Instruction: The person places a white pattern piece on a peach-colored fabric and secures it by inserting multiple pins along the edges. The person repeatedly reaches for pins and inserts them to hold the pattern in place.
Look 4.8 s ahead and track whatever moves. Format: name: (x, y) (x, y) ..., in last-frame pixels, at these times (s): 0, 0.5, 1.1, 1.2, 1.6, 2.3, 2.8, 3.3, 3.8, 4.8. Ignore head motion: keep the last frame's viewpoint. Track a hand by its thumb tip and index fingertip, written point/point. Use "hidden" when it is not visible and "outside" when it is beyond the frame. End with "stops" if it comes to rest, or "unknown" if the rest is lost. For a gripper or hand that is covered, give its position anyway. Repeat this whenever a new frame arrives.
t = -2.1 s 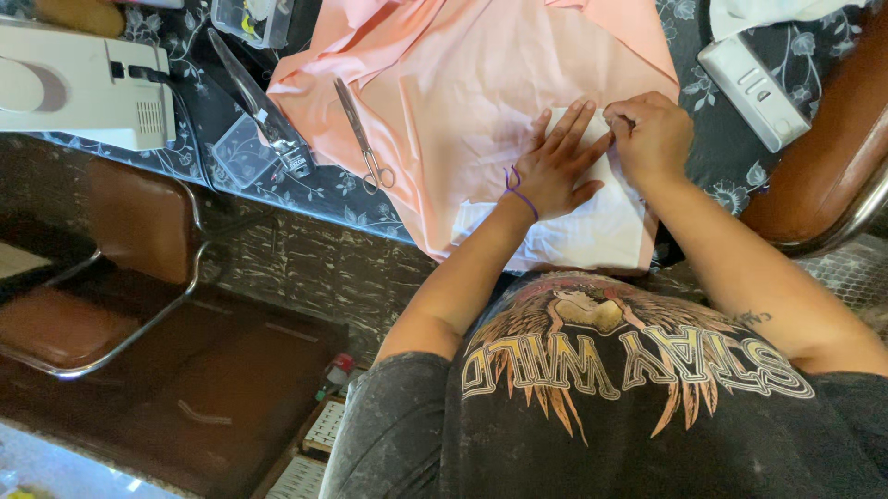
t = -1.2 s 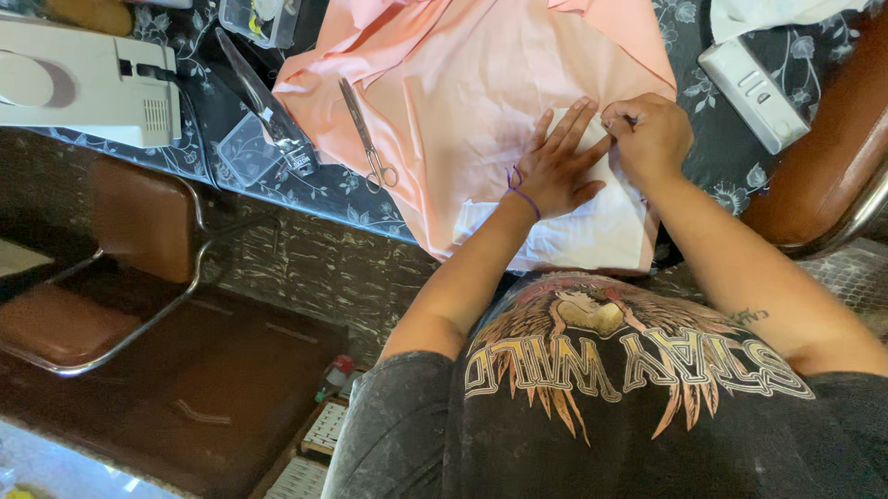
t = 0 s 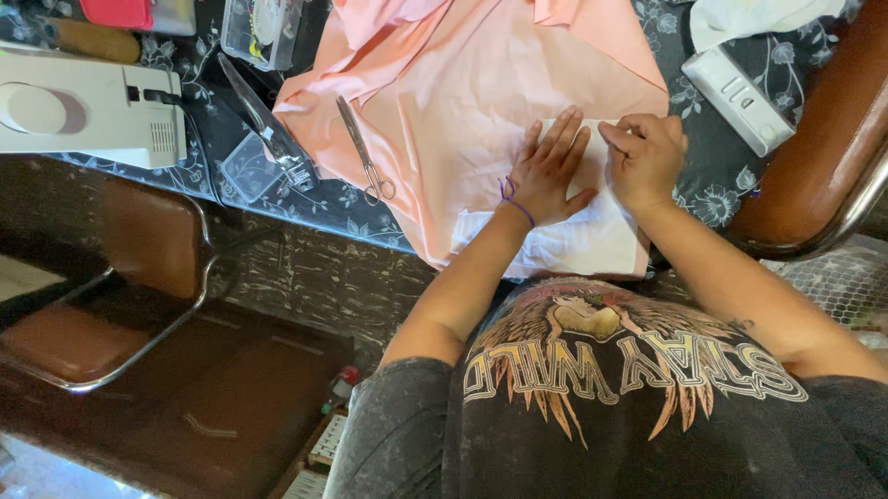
left hand: (593, 194)/(588, 129) (593, 195)/(589, 128) (590, 191)/(597, 130) (588, 191)/(597, 128) (590, 194)/(589, 125) (580, 220)/(584, 167) (520, 263)/(507, 203) (323, 90)/(329, 69) outside outside
right hand: (609, 130)/(603, 133) (612, 136)/(598, 135) (580, 182)/(614, 110) (575, 184)/(615, 109) (580, 181)/(629, 106) (543, 239)/(579, 163) (530, 238)/(566, 170) (523, 250)/(553, 200) (552, 260)/(593, 239) (569, 264)/(590, 247)

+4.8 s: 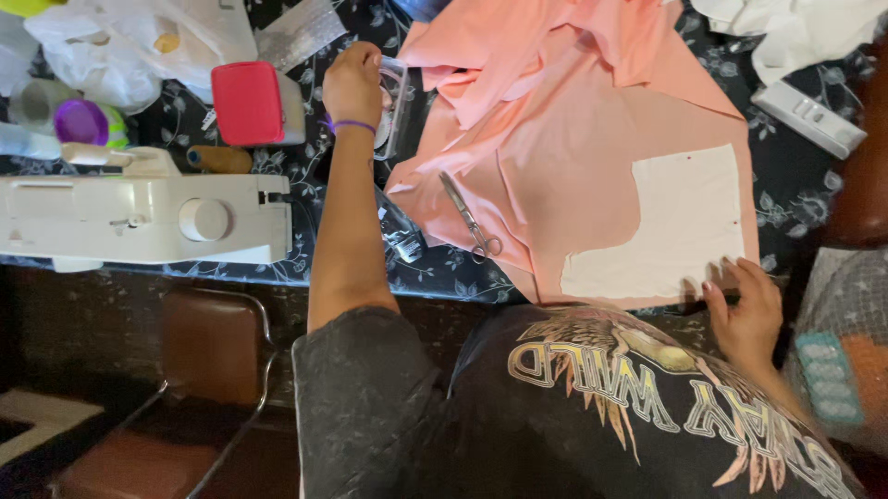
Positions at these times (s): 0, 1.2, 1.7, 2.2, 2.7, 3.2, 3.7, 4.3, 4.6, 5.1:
red-headed sewing pin: hidden (720, 273) (699, 282) stops
left hand: (372, 59)/(379, 59) (696, 320)/(702, 290) (682, 338)/(701, 295) (678, 336)/(701, 299) (681, 336)/(703, 299) (685, 337)/(705, 299) (692, 342)/(704, 299) stops
right hand: (712, 284)/(728, 264) (723, 280)/(721, 271) (703, 284)/(702, 280) stops

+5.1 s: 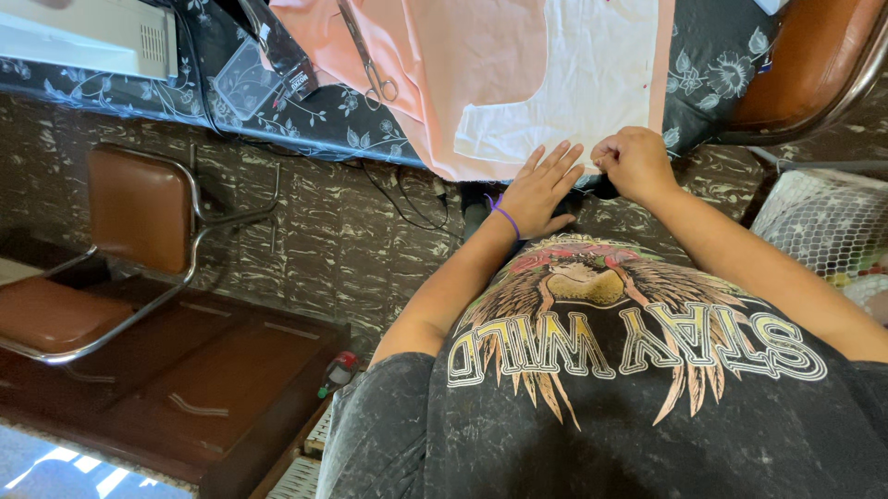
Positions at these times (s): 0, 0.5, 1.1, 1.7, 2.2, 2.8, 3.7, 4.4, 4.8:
left hand: (571, 221)/(585, 166) (571, 220)/(585, 166) (570, 222)/(587, 167) (566, 222)/(588, 164) (562, 220)/(590, 167) (559, 219)/(588, 166) (548, 194)/(533, 124) (471, 138)/(447, 130) (460, 148)/(451, 152)
right hand: (596, 160)/(597, 160) (593, 160)/(595, 159) (593, 161)/(591, 158) (602, 167)/(600, 161) (600, 167)/(597, 163) (602, 164)/(595, 163) (584, 199)/(598, 120) stops

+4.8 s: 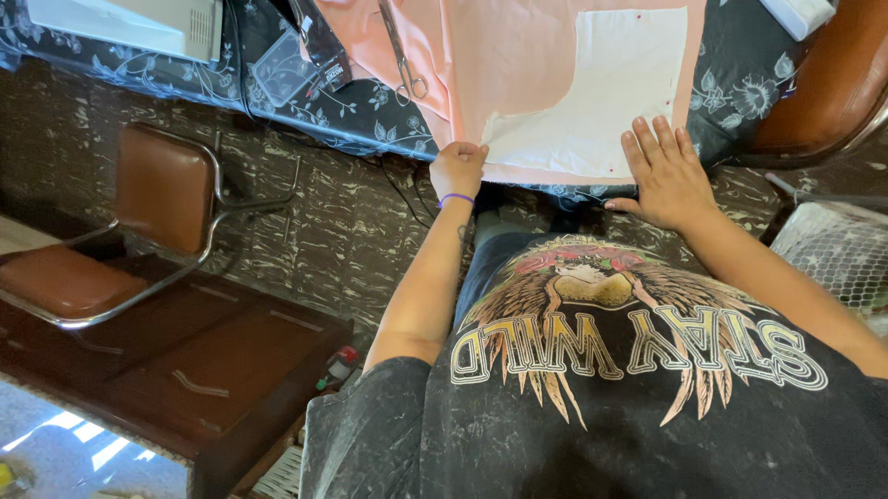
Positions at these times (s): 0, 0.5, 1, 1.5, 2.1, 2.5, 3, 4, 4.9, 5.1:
left hand: (485, 151)/(476, 154) (486, 150)/(475, 157) (559, 195)/(545, 126) (532, 203)/(514, 132) (529, 203)/(512, 132) (476, 105)/(458, 74) outside outside (411, 39)/(432, 21) (504, 114)/(512, 112)
right hand: (609, 209)/(625, 135) (555, 208)/(564, 131) (535, 206)/(536, 135) (539, 224)/(533, 151) (571, 211)/(589, 147) (575, 197)/(591, 152) (587, 159)/(600, 137) (576, 145)/(586, 130) (562, 148)/(561, 134) (540, 142)/(541, 124)

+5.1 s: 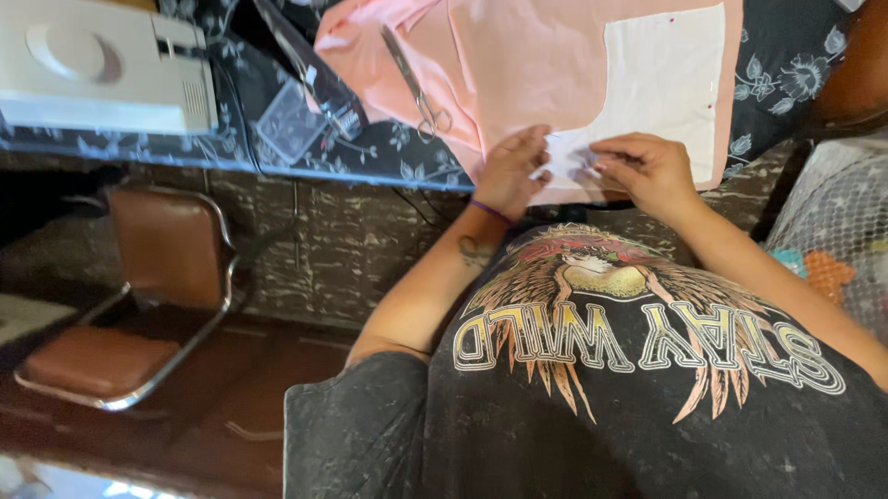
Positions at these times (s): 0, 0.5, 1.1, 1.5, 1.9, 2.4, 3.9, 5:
red-headed sewing pin: hidden (586, 195) (608, 192) (584, 192) (574, 200) (586, 182) (579, 187) (575, 187)
left hand: (541, 135)/(546, 129) (584, 189)/(587, 189) (532, 185)/(523, 184) (535, 178)/(522, 184) (520, 178)/(512, 182) (562, 194)/(559, 185) (560, 219)/(576, 195) (555, 214)/(565, 188)
right hand: (593, 166)/(592, 147) (586, 200)/(588, 189) (618, 192)/(614, 186) (589, 192)/(586, 187) (577, 203)/(575, 197) (590, 181)/(587, 174) (588, 188)/(583, 185) (583, 185)/(579, 181)

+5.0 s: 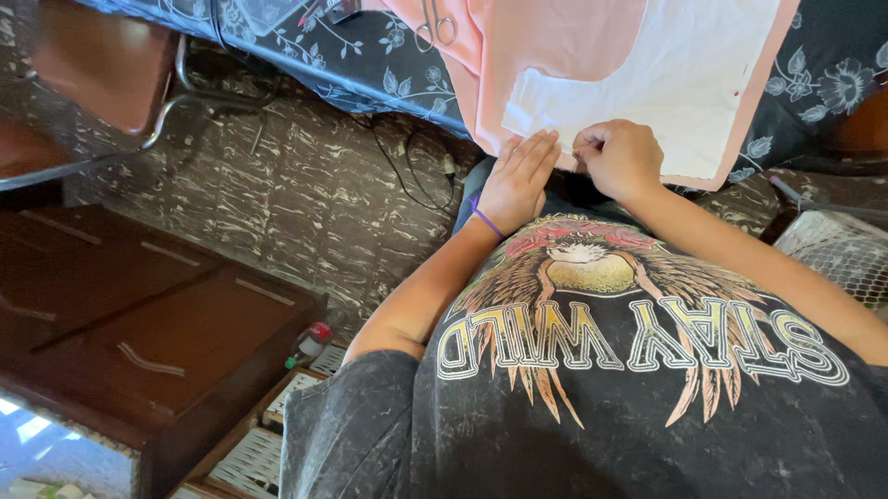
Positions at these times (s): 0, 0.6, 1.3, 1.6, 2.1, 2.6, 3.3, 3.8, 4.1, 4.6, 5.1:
left hand: (543, 176)/(562, 145) (542, 171)/(563, 146) (541, 170)/(562, 150) (541, 171)/(563, 151) (539, 175)/(556, 150) (593, 193)/(601, 110) (569, 170)/(548, 88) (559, 175)/(578, 96) (574, 162)/(576, 99) (547, 166)/(523, 69) (566, 160)/(567, 83)
right hand: (581, 154)/(577, 149) (578, 151)/(574, 146) (586, 150)/(591, 142) (584, 150)/(594, 144) (623, 135)/(618, 130) (594, 148)/(637, 72) (588, 140)/(641, 59) (572, 139)/(617, 65) (568, 142)/(621, 67) (601, 139)/(681, 53) (644, 131)/(719, 77)

